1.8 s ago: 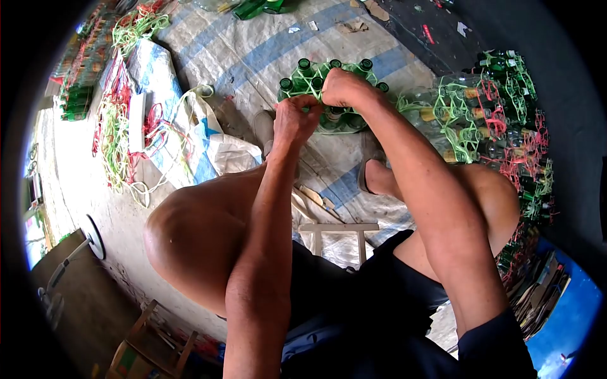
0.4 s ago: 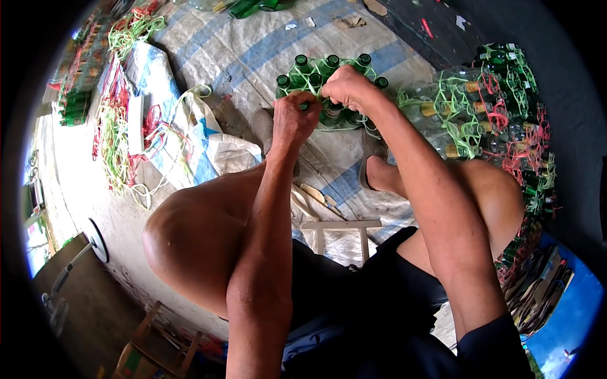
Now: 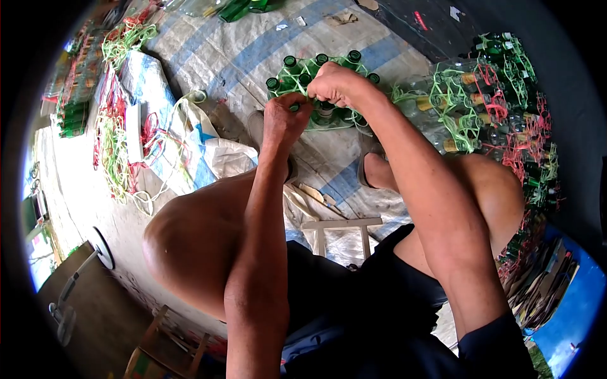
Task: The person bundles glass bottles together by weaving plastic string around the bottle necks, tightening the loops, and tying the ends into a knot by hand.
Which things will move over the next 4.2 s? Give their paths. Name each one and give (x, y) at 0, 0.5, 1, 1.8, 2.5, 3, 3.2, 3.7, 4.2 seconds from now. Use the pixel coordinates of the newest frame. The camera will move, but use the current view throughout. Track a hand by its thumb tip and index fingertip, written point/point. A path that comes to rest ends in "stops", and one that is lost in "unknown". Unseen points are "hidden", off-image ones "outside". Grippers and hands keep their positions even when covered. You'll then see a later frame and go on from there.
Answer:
right hand: (313, 93)/(324, 91) (320, 92)/(323, 99) (316, 94)/(321, 101) (320, 96)/(319, 95) (315, 100)/(315, 99) (315, 102)/(317, 102) stops

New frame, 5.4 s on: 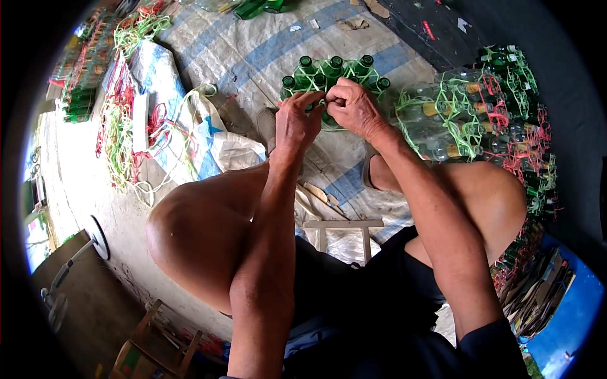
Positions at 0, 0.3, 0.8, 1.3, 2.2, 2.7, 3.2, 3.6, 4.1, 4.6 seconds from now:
left hand: (321, 106)/(321, 94) (323, 105)/(322, 96) (323, 108)/(323, 100) (319, 103)/(319, 98) (319, 114)/(320, 110) (317, 112)/(315, 106) (317, 114)/(321, 123) (319, 111)/(321, 120) (321, 115)/(324, 122) (326, 124)/(321, 125)
right hand: (330, 103)/(333, 101) (331, 103)/(332, 102) (332, 100)/(331, 98) (334, 91)/(328, 88) (331, 105)/(327, 101) (326, 107)/(324, 106) (330, 106)/(328, 104) (330, 108)/(328, 106) (333, 89)/(327, 89) (336, 88)/(328, 87)

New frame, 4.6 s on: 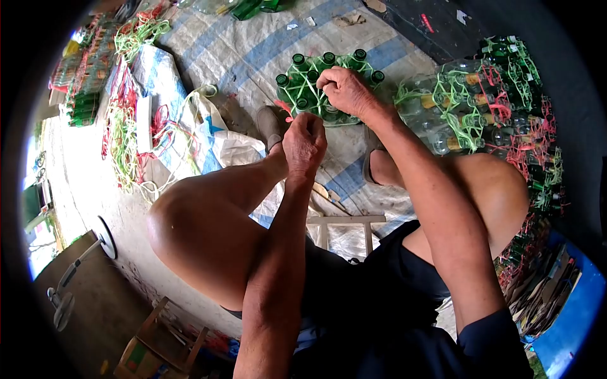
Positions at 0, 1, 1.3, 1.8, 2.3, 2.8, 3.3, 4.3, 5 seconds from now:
light green plastic string: (318, 98) (318, 98) (319, 98) (319, 96) (322, 92) (323, 88) (320, 99) (341, 106) (347, 100)
left hand: (319, 119)/(316, 120) (321, 119)/(317, 122) (321, 120)/(316, 124) (321, 121)/(316, 124) (322, 118)/(319, 122) (318, 118)/(316, 127) (317, 134)/(315, 140) (259, 85)/(256, 72) (260, 83)/(258, 74)
right hand: (329, 83)/(321, 83) (328, 82)/(321, 81) (329, 82)/(322, 81) (329, 81)/(322, 80) (328, 77)/(322, 78) (329, 77)/(323, 77) (331, 85)/(324, 84) (365, 110)/(361, 104) (375, 86)/(372, 84)

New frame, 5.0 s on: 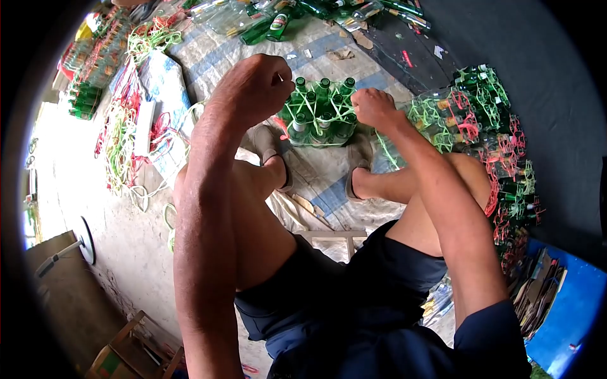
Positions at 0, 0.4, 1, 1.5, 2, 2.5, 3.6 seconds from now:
light green plastic string: (340, 114) (341, 112) (347, 119) (347, 119) (342, 116) (336, 107) (342, 98)
left hand: (288, 85)/(285, 80) (291, 84)/(288, 78) (289, 80)/(286, 74) (297, 81)/(293, 74) (296, 77)/(293, 73) (300, 80)/(296, 72) (296, 82)/(293, 76)
right hand: (361, 107)/(358, 106) (368, 100)/(359, 96) (407, 99)/(394, 86) (389, 127)/(381, 121) (370, 129)/(368, 127) (363, 107)/(359, 107) (385, 82)/(380, 79)

